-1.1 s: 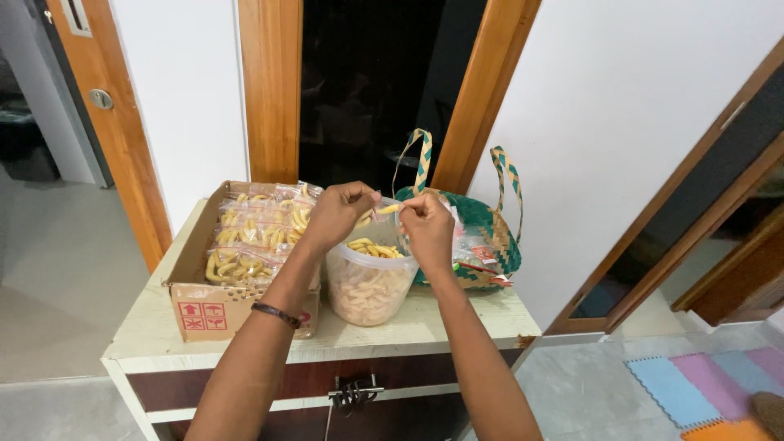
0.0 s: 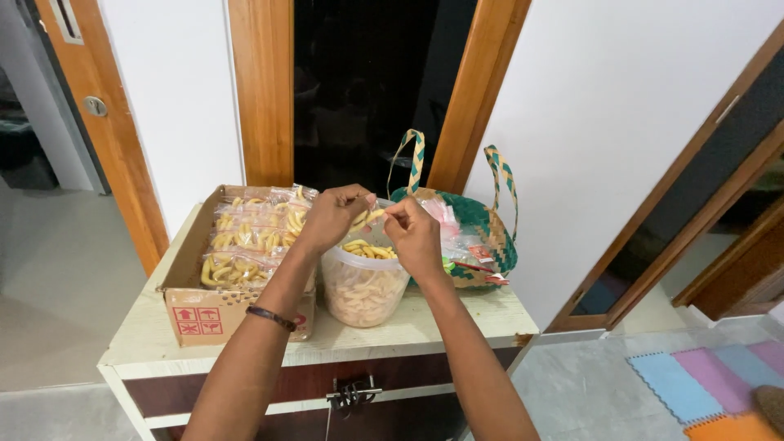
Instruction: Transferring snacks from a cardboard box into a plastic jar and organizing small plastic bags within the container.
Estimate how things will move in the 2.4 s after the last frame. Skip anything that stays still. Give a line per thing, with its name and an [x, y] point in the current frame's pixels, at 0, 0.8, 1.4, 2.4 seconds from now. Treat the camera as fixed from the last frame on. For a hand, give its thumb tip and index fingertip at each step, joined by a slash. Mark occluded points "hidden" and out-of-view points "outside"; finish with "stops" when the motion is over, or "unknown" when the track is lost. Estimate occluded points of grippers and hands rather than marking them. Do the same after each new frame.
left hand: [369, 199]/[379, 204] [369, 198]/[376, 206] [369, 198]/[372, 211] [370, 188]/[362, 209]
right hand: [389, 218]/[385, 214] [387, 217]/[386, 215] [391, 218]/[389, 215] [371, 216]/[385, 215]

